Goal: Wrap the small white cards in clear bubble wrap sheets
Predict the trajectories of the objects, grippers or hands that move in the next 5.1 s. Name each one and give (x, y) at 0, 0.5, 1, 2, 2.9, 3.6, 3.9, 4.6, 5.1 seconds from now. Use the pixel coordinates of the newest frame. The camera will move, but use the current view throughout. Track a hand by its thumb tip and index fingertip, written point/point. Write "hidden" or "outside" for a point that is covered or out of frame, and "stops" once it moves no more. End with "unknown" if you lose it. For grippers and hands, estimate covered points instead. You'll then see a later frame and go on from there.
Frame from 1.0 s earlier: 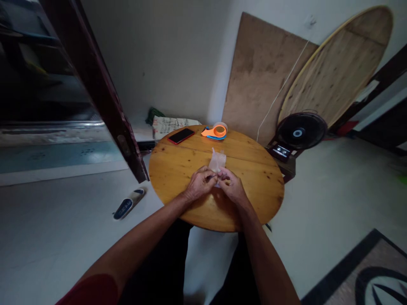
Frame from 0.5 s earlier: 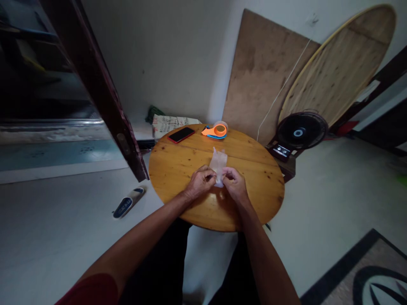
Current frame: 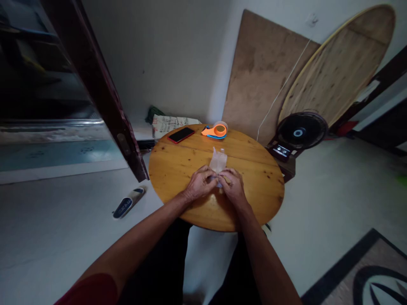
left hand: (217, 179)/(217, 178) (211, 171)/(213, 170) (215, 164)/(216, 167) (221, 162)/(223, 161) (216, 164)/(213, 168) (216, 166)/(215, 168) (213, 161)/(214, 163) (217, 175)/(216, 176) (214, 179)/(217, 177)

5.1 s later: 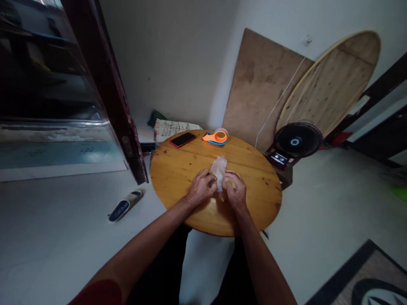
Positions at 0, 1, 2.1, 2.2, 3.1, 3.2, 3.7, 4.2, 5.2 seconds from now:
clear bubble wrap sheet: (219, 172) (217, 169) (216, 179) (216, 180) (215, 180) (216, 180) (217, 185) (216, 181) (213, 182)
left hand: (215, 183)/(218, 181) (215, 184)/(219, 183) (214, 181)/(211, 169) (214, 181)/(214, 170) (210, 188)/(216, 179) (210, 187)/(216, 179) (214, 184)/(215, 179) (216, 186)/(218, 176) (216, 183)/(215, 179)

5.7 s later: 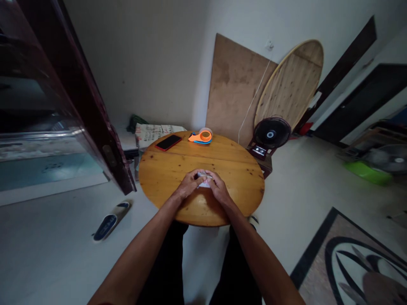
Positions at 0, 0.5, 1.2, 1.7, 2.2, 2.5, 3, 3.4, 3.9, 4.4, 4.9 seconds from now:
left hand: (208, 178)/(207, 173) (207, 176)/(206, 175) (204, 173)/(205, 172) (198, 171)/(197, 164) (201, 173)/(201, 163) (202, 174)/(205, 167) (203, 175)/(206, 169) (195, 169)/(191, 161) (197, 168)/(196, 164) (198, 170)/(199, 166) (196, 169)/(196, 163)
right hand: (208, 179)/(205, 172) (208, 178)/(203, 172) (208, 179)/(205, 172) (204, 182)/(204, 170) (207, 181)/(205, 171) (207, 181)/(207, 169) (209, 181)/(208, 170) (212, 178)/(219, 167) (215, 178)/(218, 168) stops

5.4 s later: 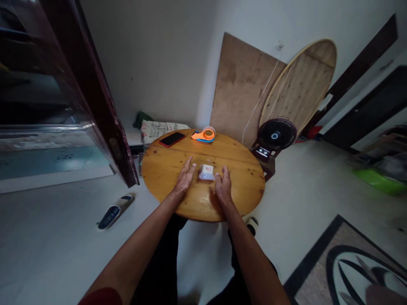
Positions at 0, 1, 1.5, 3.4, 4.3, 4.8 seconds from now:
clear bubble wrap sheet: (207, 173) (208, 171) (208, 173) (218, 170) (213, 164) (213, 163)
left hand: (195, 164)/(194, 157) (205, 174)/(203, 164) unknown
right hand: (217, 174)/(222, 166) (211, 177)/(211, 168) (219, 169)/(214, 169) (249, 155)/(245, 153) (230, 166)/(230, 165) (230, 165)/(227, 161)

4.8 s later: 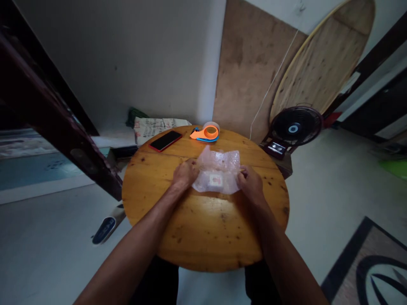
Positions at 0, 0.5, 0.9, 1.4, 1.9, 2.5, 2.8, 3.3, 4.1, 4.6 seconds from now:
clear bubble wrap sheet: (217, 171) (218, 172) (216, 175) (207, 188) (208, 185) (211, 186) (211, 187) (213, 186) stops
left hand: (197, 168)/(198, 166) (207, 169)/(208, 162) (213, 179)/(213, 174) (213, 246)/(211, 257) (201, 196)/(203, 200) (234, 225)/(232, 219) (233, 224)/(231, 218) (231, 227)/(229, 220) (206, 180)/(205, 172) (207, 183)/(206, 172)
right hand: (240, 175)/(236, 168) (245, 173)/(242, 168) (233, 170)/(231, 168) (241, 167)/(236, 171) (241, 166)/(236, 171) (240, 167)/(236, 170) (234, 165)/(230, 164) (226, 171)/(227, 176) (229, 175)/(229, 172) (226, 182)/(224, 169)

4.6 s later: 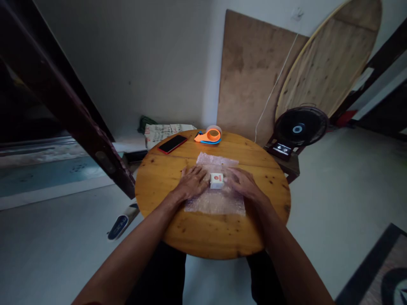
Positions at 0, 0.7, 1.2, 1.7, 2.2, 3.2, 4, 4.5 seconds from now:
clear bubble wrap sheet: (216, 186) (210, 183) (207, 182) (211, 182) stops
small white card box: (217, 180) (260, 180) stops
left hand: (208, 181)/(208, 172) (212, 195)/(209, 173) (210, 192)/(208, 172) (211, 193)/(208, 174) (206, 186)/(203, 168) (206, 185)/(203, 169) (212, 190)/(212, 173) (209, 200)/(211, 177)
right hand: (226, 180)/(225, 169) (259, 181)/(262, 177) (199, 187)/(193, 182) (223, 179)/(225, 177) (222, 177)/(223, 169) stops

